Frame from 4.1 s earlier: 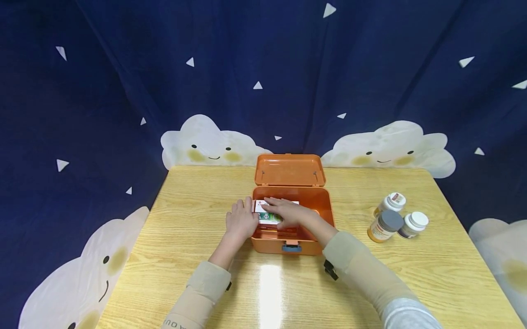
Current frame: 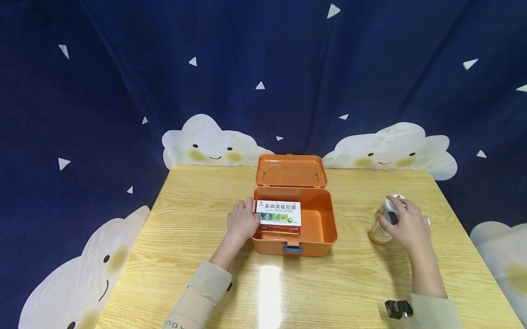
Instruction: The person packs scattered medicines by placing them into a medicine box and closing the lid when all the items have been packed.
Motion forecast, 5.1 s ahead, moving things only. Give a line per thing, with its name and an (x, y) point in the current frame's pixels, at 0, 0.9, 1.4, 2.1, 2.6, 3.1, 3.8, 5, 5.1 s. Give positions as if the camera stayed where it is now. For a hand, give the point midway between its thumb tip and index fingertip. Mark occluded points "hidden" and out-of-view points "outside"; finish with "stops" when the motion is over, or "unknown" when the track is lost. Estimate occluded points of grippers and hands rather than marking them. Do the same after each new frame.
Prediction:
amber bottle with gray cap: (385, 228) (384, 228) (384, 228) (383, 228) (382, 223) (378, 214) (365, 199) (325, 193) (323, 195)
right hand: (385, 206) (387, 216) (387, 216) (387, 217) (387, 213) (383, 205) (371, 191) (328, 187) (325, 188)

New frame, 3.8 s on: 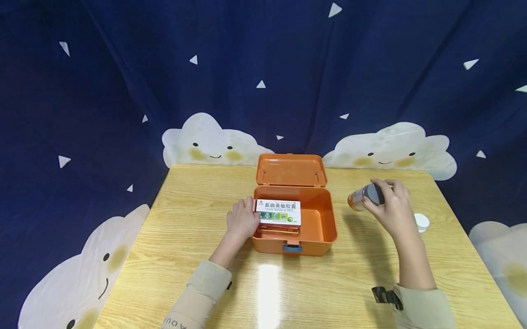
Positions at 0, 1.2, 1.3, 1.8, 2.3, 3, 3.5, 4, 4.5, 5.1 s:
amber bottle with gray cap: (366, 197) (325, 192) (323, 194) (317, 200) (312, 204) (311, 207) stops
right hand: (371, 191) (328, 187) (325, 187) (316, 193) (309, 198) stops

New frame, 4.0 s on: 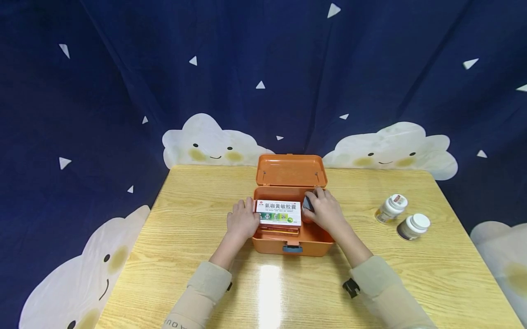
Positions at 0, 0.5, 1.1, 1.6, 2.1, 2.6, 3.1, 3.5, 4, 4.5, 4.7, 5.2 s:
right hand: (307, 201) (308, 201) (307, 200) (308, 199) (312, 191) (327, 182) (347, 178) (365, 177) (381, 182) (386, 190) (387, 192) (391, 197)

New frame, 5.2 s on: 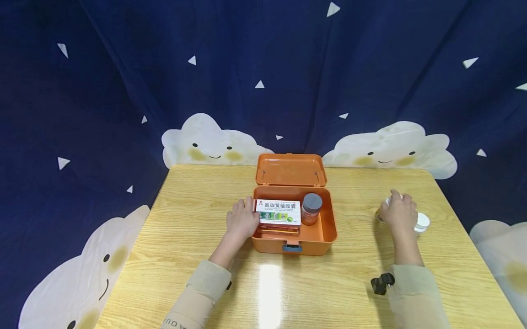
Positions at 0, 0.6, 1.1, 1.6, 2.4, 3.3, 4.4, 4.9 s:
bottle with red-labeled white cap: (386, 208) (387, 209) (388, 211) (383, 209) (382, 197) hidden (334, 197) (323, 209)
right hand: (391, 196) (394, 197) (395, 199) (394, 199) (391, 188) (374, 180) (344, 190) (333, 200)

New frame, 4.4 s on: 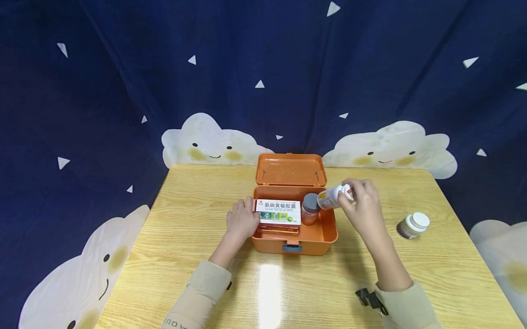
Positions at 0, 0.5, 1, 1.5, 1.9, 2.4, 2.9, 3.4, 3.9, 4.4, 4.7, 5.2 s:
bottle with red-labeled white cap: (335, 196) (325, 209) (321, 217) (313, 224) stops
right hand: (345, 190) (333, 200) (327, 207) (317, 215) (312, 219) (310, 222) (309, 223) (309, 223) (309, 223) (308, 222) (311, 212) (328, 190)

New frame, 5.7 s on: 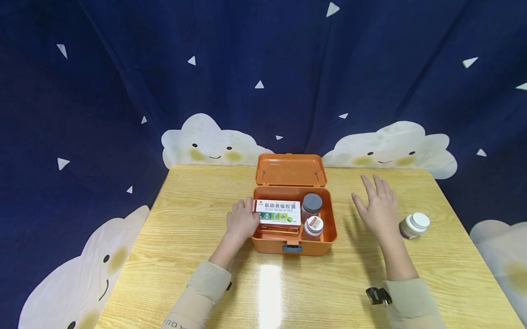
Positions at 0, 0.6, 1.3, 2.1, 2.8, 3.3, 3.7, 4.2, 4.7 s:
dark bottle with plain white cap: (414, 226) (414, 226) (414, 226) (410, 225) (411, 226) (410, 226) (407, 222) (402, 209) (393, 199)
right hand: (360, 185) (392, 192) (409, 204) (418, 215) (417, 216) (416, 216) (416, 213) (411, 201) (400, 190)

